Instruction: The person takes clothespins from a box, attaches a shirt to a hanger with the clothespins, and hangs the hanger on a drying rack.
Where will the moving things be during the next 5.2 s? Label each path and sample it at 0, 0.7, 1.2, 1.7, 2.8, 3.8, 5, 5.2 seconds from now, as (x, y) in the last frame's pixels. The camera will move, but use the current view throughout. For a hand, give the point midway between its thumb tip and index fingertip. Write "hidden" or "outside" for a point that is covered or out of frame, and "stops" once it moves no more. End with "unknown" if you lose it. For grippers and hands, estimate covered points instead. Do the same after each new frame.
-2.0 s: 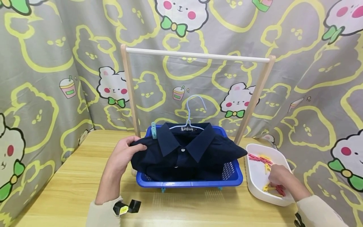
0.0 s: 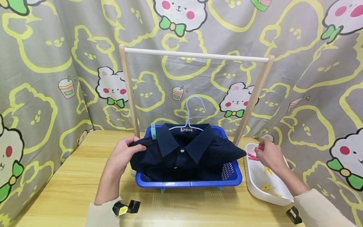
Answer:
red clothespin: (260, 147) (252, 141) (245, 134) (240, 130) (223, 131) (219, 132) stops
right hand: (259, 149) (252, 138) (247, 130) (243, 125) (226, 125) (222, 128) stops

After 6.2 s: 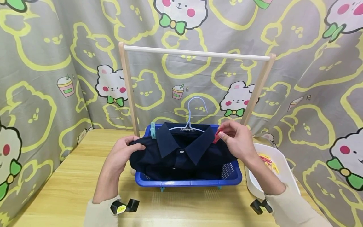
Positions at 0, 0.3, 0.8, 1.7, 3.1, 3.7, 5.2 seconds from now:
right hand: (220, 132) (220, 132) (220, 131) (219, 130) (220, 127) (229, 121) (259, 101)

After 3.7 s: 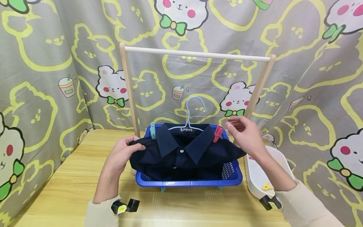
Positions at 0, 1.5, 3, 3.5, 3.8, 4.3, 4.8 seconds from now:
right hand: (229, 122) (259, 101) (252, 106) stops

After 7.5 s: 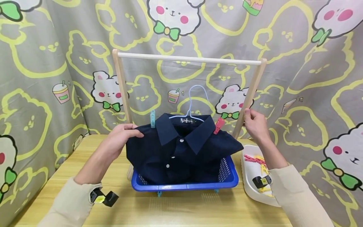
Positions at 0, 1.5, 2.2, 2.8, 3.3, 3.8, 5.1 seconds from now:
navy shirt on light blue hanger with teal clothespin: (181, 151) (181, 135) (182, 130) (184, 129) (184, 130) (185, 132) (186, 136)
red clothespin: (219, 126) (217, 96) (217, 84) (219, 83) (220, 84) (222, 90) (220, 92)
left hand: (142, 135) (141, 110) (142, 101) (146, 99) (147, 100) (149, 103) (154, 113)

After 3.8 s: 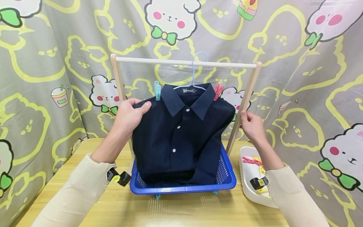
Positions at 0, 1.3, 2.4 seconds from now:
left hand: (147, 105) (152, 115) (138, 121)

